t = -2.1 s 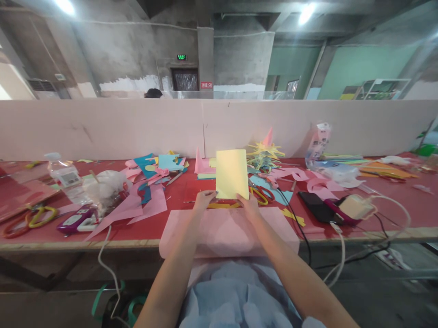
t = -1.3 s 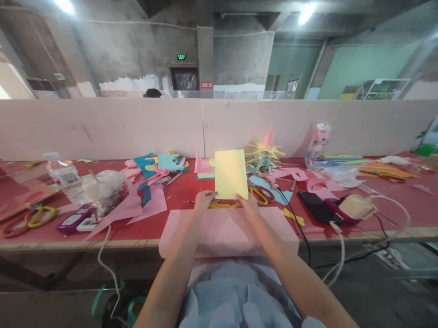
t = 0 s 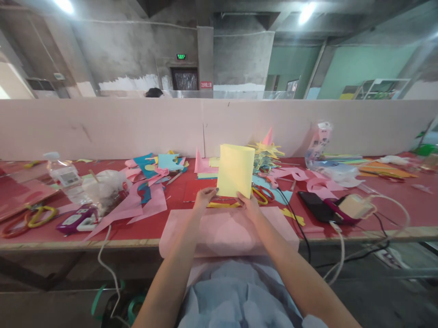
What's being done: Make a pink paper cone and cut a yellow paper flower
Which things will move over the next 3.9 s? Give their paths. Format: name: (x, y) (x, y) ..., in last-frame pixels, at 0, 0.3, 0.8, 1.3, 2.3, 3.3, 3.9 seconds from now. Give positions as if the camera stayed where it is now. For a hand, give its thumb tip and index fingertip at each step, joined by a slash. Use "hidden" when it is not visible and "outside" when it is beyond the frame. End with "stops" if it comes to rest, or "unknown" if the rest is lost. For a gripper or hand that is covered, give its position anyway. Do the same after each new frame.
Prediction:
folded yellow paper sheet: (235, 170) (236, 171) (233, 172) (232, 173) (230, 174) (234, 180) (238, 183)
left hand: (218, 188)/(218, 190) (216, 186)/(218, 189) (219, 189)/(219, 190) (219, 190)/(217, 193) (217, 190)/(217, 193) (217, 193)/(216, 196) (221, 195)/(221, 198)

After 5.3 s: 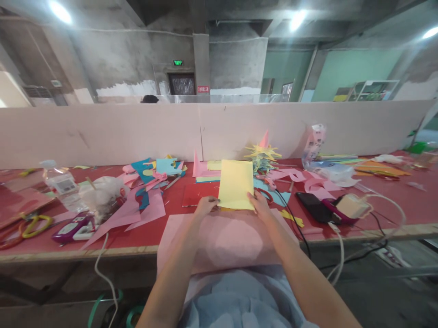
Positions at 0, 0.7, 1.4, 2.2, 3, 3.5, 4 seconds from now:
left hand: (220, 201)/(220, 203) (225, 199)/(223, 196) (216, 192)/(216, 196) (216, 192)/(217, 196) (228, 199)/(230, 202) (224, 197)/(222, 202) (225, 197)/(222, 201)
right hand: (248, 195)/(246, 191) (247, 195)/(244, 190) (242, 201)/(239, 195) (241, 202)/(239, 196) (239, 199)/(240, 196) (229, 197)/(229, 201) (230, 196)/(230, 203)

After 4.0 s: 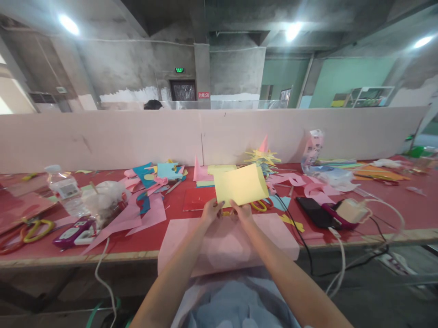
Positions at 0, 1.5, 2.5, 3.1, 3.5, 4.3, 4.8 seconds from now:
folded yellow paper sheet: (241, 185) (237, 185) (236, 185) (236, 187) (235, 187) (233, 191) (227, 216)
left hand: (225, 202)/(223, 205) (229, 203)/(229, 213) (229, 204)/(229, 216) (228, 203)/(229, 212) (227, 203)/(229, 213) (208, 191)/(222, 194) (213, 197)/(213, 198)
right hand: (231, 201)/(230, 207) (235, 199)/(236, 201) (244, 196)/(247, 198) (259, 195)/(260, 203) (264, 194)/(259, 201) (239, 198)/(241, 202) (241, 212)/(236, 205)

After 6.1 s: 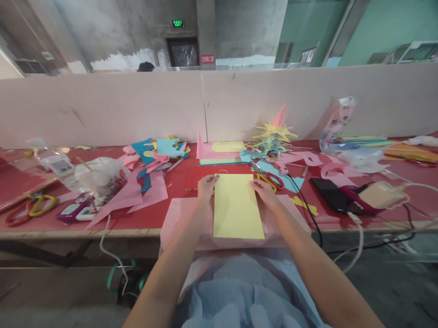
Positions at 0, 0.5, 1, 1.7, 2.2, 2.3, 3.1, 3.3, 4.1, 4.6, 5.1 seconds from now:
folded yellow paper sheet: (237, 206) (236, 206) (237, 207) (237, 208) (233, 219) (231, 220) (235, 220) (235, 217) (240, 204) (238, 200) (236, 198)
left hand: (220, 177)/(218, 182) (222, 177)/(220, 180) (221, 177)/(220, 180) (222, 177)/(221, 180) (227, 181)/(226, 185) (226, 181)/(225, 185) (229, 181)/(228, 184) (225, 179)/(225, 182) stops
right hand: (250, 184)/(250, 186) (250, 184)/(250, 186) (250, 185)/(251, 186) (252, 183)/(251, 185) (247, 187)/(247, 190) (246, 187)/(246, 189) (239, 193)/(243, 197) (246, 192)/(247, 198) (252, 190)/(246, 193) (251, 189)/(244, 188) (251, 190)/(244, 187)

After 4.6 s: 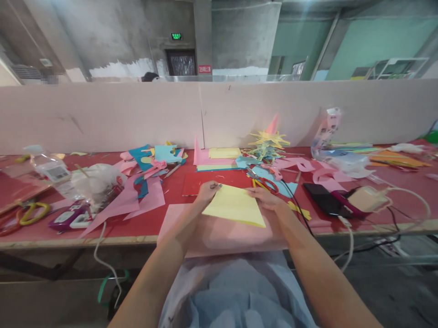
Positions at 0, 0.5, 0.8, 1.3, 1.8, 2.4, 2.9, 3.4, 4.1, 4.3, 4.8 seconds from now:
folded yellow paper sheet: (234, 205) (232, 203) (228, 211) (232, 212) (227, 208) (227, 201) (224, 202) (226, 209) (226, 210) (227, 208) (226, 203)
left hand: (223, 185)/(220, 189) (222, 185)/(220, 188) (220, 183)/(217, 187) (218, 181)/(216, 185) (213, 180)/(211, 184) (209, 179)/(207, 184) (204, 182)/(204, 186) (204, 186)/(203, 191) (205, 186)/(204, 190) (208, 184)/(206, 187) (204, 183)/(203, 188)
right hand: (247, 195)/(240, 193) (247, 195)/(240, 192) (246, 192)/(243, 193) (243, 194)/(249, 202) (241, 197)/(249, 202) (239, 198)/(244, 202) (239, 193)/(240, 185) (241, 196)/(242, 190) (241, 199)/(243, 192) (244, 191)/(240, 193) (236, 193)/(239, 195)

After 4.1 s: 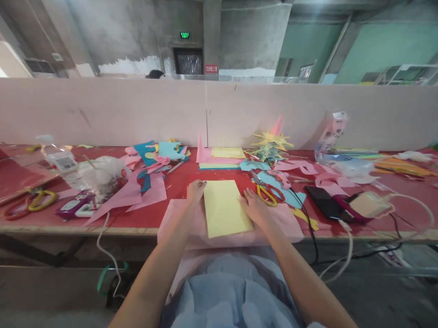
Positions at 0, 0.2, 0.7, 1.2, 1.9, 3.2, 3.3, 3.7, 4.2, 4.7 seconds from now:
folded yellow paper sheet: (227, 208) (228, 206) (226, 201) (228, 198) (229, 201) (225, 194) (225, 195) (224, 193) (220, 191) (224, 186)
left hand: (207, 184)/(205, 188) (210, 181)/(207, 185) (206, 180)/(205, 185) (204, 178)/(206, 181) (205, 180)/(207, 182) (200, 178)/(200, 185) (199, 178)/(200, 185) (199, 176)/(201, 182) (199, 177)/(201, 182) (207, 178)/(208, 181)
right hand: (242, 198)/(243, 192) (245, 190)/(241, 192) (237, 191)/(240, 194) (241, 188)/(239, 190) (247, 192)/(245, 189) (238, 189)/(238, 197) unknown

